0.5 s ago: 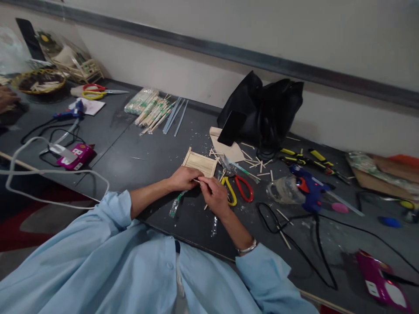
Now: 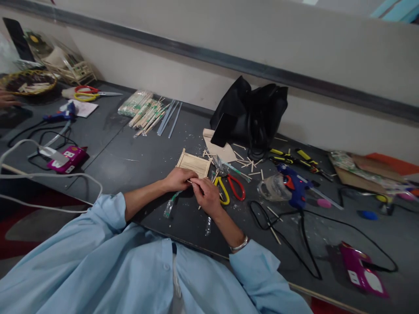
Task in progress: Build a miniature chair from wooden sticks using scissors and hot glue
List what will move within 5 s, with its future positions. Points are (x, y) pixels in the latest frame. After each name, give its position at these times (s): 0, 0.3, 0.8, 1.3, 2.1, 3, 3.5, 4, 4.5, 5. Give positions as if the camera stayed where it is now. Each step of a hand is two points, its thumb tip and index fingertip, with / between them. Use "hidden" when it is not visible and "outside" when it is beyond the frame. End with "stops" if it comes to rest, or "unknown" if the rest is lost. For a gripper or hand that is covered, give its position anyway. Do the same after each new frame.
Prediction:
short thin wooden stick: (190, 181) (190, 181) (197, 176) (202, 174) (200, 169) (202, 171) stops
left hand: (188, 181)/(196, 180) (189, 182)/(196, 181) (197, 180)/(201, 175) (200, 176)/(199, 176) (195, 169)/(198, 167) (198, 173)/(200, 171) stops
right hand: (194, 183)/(188, 179) (192, 184)/(187, 181) (202, 179)/(198, 173) (205, 177)/(203, 172) (212, 173)/(208, 170) (205, 175)/(207, 170) stops

